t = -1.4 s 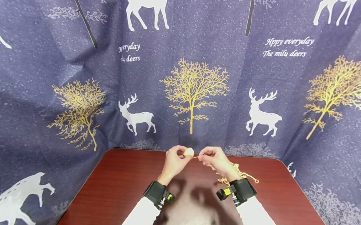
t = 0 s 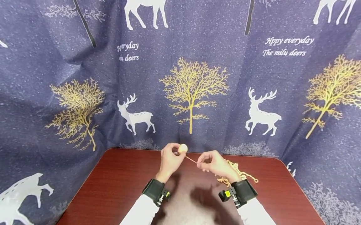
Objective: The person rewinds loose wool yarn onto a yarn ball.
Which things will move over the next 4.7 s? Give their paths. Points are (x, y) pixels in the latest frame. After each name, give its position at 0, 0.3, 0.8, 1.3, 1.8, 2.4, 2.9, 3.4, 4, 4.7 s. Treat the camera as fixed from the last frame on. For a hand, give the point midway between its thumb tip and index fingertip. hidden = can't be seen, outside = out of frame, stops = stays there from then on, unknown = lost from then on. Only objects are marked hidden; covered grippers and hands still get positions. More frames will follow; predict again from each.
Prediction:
small pale yellow yarn ball: (183, 149) (189, 163) (195, 181) (190, 147) (189, 158) (193, 177) (193, 152) (190, 157) (198, 178) (187, 150)
tangle of loose yellow yarn: (232, 173) (228, 177) (226, 178) (234, 171) (231, 173) (225, 177) (231, 173) (228, 176) (224, 179) (225, 177)
left hand: (182, 150) (188, 165) (193, 180) (187, 148) (189, 159) (191, 178) (191, 153) (190, 158) (196, 177) (186, 151)
right hand: (198, 167) (203, 157) (213, 146) (196, 167) (197, 163) (213, 146) (199, 164) (198, 165) (205, 152) (196, 166)

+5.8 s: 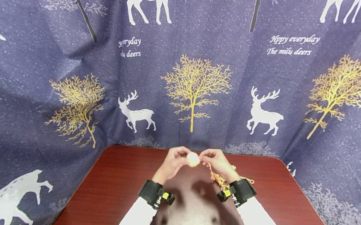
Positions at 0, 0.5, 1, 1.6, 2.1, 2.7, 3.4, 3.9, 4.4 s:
small pale yellow yarn ball: (193, 159) (186, 151) (190, 167) (198, 167) (188, 148) (191, 166) (194, 156) (189, 153) (189, 155)
left hand: (191, 160) (184, 152) (191, 170) (197, 167) (186, 151) (191, 170) (192, 156) (187, 155) (187, 156)
right hand: (199, 159) (195, 166) (200, 156) (198, 158) (194, 168) (210, 151) (197, 165) (195, 166) (194, 163)

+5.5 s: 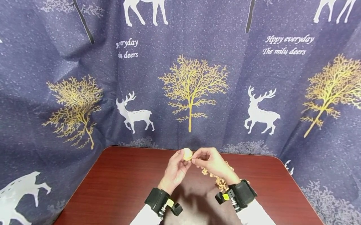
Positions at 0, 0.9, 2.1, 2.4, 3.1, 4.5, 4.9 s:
small pale yellow yarn ball: (187, 154) (187, 152) (187, 143) (186, 147) (203, 176) (191, 150) (194, 151)
left hand: (184, 150) (187, 152) (185, 144) (186, 148) (202, 177) (189, 149) (190, 150)
right hand: (192, 162) (195, 160) (195, 165) (196, 165) (207, 148) (202, 166) (202, 166)

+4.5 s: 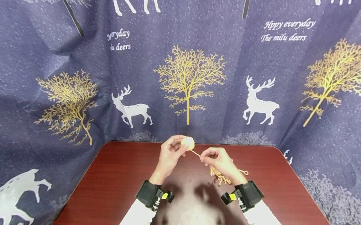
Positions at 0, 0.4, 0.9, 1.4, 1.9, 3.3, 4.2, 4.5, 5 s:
small pale yellow yarn ball: (188, 144) (191, 145) (188, 145) (187, 149) (191, 156) (188, 147) (195, 149) (188, 141) (194, 153)
left hand: (186, 143) (187, 143) (186, 143) (190, 148) (193, 156) (189, 146) (193, 150) (186, 143) (193, 153)
right hand: (200, 159) (199, 159) (200, 166) (201, 161) (202, 155) (194, 155) (196, 150) (193, 155) (197, 147)

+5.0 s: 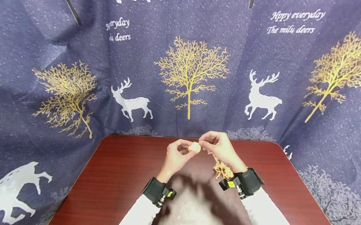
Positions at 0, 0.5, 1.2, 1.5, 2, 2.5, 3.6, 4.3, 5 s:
small pale yellow yarn ball: (195, 148) (198, 146) (194, 143) (198, 153) (197, 149) (196, 146) (197, 152) (195, 163) (186, 149)
left hand: (194, 148) (195, 146) (193, 143) (197, 152) (194, 148) (194, 147) (195, 153) (195, 163) (188, 150)
right hand: (199, 143) (199, 144) (197, 150) (200, 145) (199, 147) (196, 149) (199, 148) (205, 142) (197, 153)

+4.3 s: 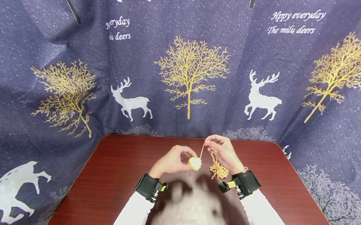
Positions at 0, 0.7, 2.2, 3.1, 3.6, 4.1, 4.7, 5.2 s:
small pale yellow yarn ball: (195, 163) (186, 149) (192, 139) (195, 142) (200, 158) (193, 142) (166, 134) (175, 136)
tangle of loose yellow yarn: (219, 170) (218, 171) (217, 168) (214, 169) (212, 168) (214, 169) (218, 166) (229, 169)
left hand: (195, 163) (188, 150) (190, 141) (193, 144) (198, 157) (191, 143) (165, 136) (172, 137)
right hand: (205, 142) (197, 153) (197, 154) (197, 153) (202, 145) (195, 154) (226, 163) (239, 168)

